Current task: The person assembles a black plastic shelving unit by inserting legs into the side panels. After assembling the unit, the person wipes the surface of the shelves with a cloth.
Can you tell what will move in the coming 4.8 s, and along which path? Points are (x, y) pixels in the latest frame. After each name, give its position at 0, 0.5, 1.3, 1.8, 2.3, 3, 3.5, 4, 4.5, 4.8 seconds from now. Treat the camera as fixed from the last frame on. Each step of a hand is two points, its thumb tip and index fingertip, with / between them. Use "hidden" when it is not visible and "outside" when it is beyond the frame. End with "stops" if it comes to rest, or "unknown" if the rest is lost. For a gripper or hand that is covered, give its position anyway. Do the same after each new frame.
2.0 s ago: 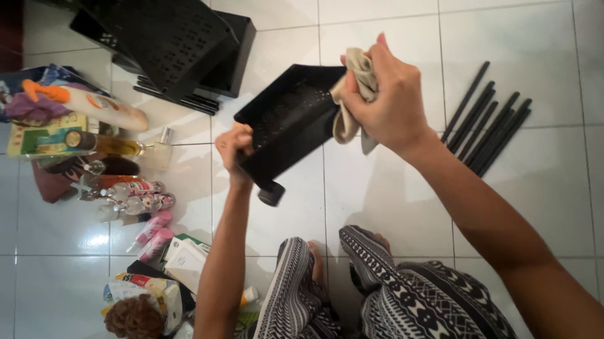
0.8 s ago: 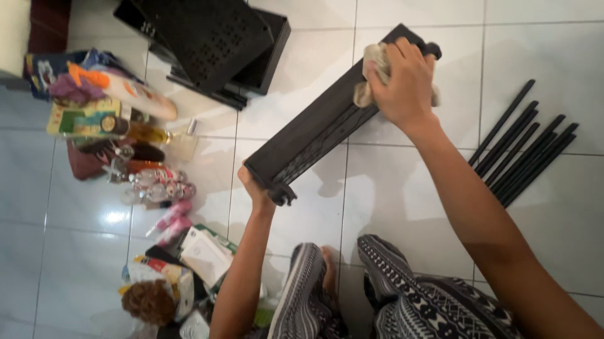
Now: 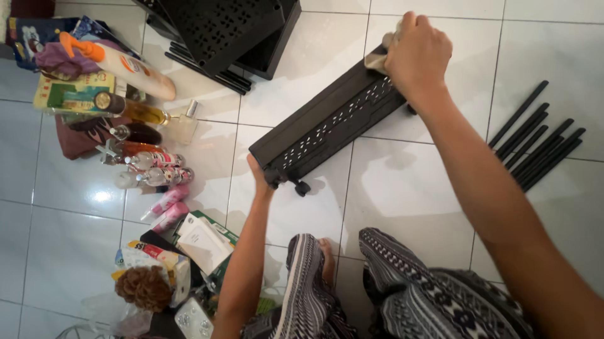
black perforated shelf tray with caster wheels: (330, 122) (346, 106) (384, 79) (395, 90) (399, 61) (338, 110) (357, 135) stops
beige cleaning cloth: (382, 55) (313, 52) outside (495, 37) (407, 88) (462, 111) (352, 121) (280, 137) (300, 124) (355, 115)
left hand: (262, 150)/(268, 151) (309, 93)/(302, 106) (295, 99)/(293, 123) (335, 87)/(334, 100) (296, 109)/(302, 100) (266, 144)/(274, 128) (275, 183)/(274, 182) (294, 179)/(270, 158) (296, 169)/(279, 151) (302, 166)/(288, 149)
right hand: (394, 38)/(408, 32) (315, 59)/(317, 43) outside outside (282, 82)/(294, 63) (500, 63)/(504, 59) (346, 117)/(365, 93) (285, 155)/(264, 147) (313, 144)/(307, 136) (357, 107)/(360, 93)

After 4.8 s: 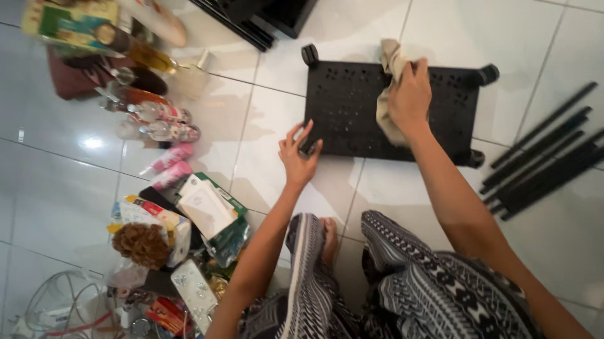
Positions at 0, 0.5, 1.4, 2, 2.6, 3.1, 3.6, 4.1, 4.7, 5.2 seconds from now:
black perforated shelf tray with caster wheels: (387, 111) (387, 111) (387, 111) (387, 111) (387, 111) (387, 111) (387, 111) (387, 111) (460, 81) (447, 61)
beige cleaning cloth: (392, 92) (355, 141) (435, 69) (432, 122) (388, 163) (372, 176) (428, 168) (409, 193) (450, 200) (433, 200)
left hand: (324, 142)/(313, 120) (323, 158)/(315, 127) (343, 162)/(336, 120) (347, 169)/(329, 122) (348, 165)/(330, 120) (352, 167)/(332, 122) (351, 165)/(332, 120) (328, 171)/(306, 134) (396, 34)/(382, 33) outside
right hand: (396, 84)/(402, 68) (366, 164)/(354, 147) (433, 94)/(426, 65) (433, 124)/(441, 128) (401, 158)/(410, 156) (389, 185)/(396, 185) (420, 166)/(435, 158) (438, 170)/(423, 178) (488, 179)/(475, 184) (470, 182)/(459, 189)

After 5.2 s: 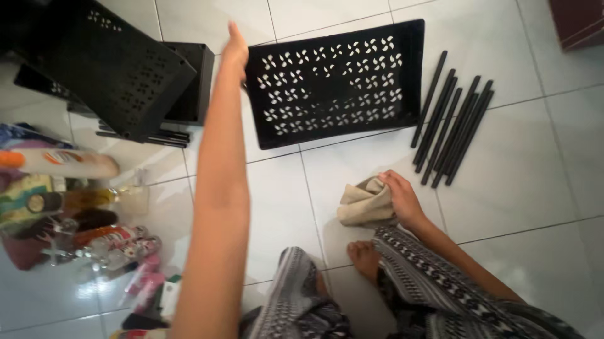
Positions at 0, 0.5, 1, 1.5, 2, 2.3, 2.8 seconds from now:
beige cleaning cloth: (366, 202) (403, 191) (514, 169) (472, 166) (475, 118) (533, 85) (443, 126)
black plastic rod: (437, 124) (437, 124) (437, 124) (470, 114) (475, 137) (476, 137) (442, 162)
left hand: (249, 29)/(244, 44) (268, 67)/(269, 59) (429, 134)/(416, 132) (436, 174)/(427, 167) (457, 185)/(443, 192) (431, 179)/(426, 201) (402, 115)/(402, 122)
right hand: (385, 173)/(380, 182) (419, 179)/(423, 171) (545, 172)/(557, 172) (499, 159)/(489, 152) (497, 84)/(489, 94) (574, 56)/(552, 58) (444, 99)/(438, 100)

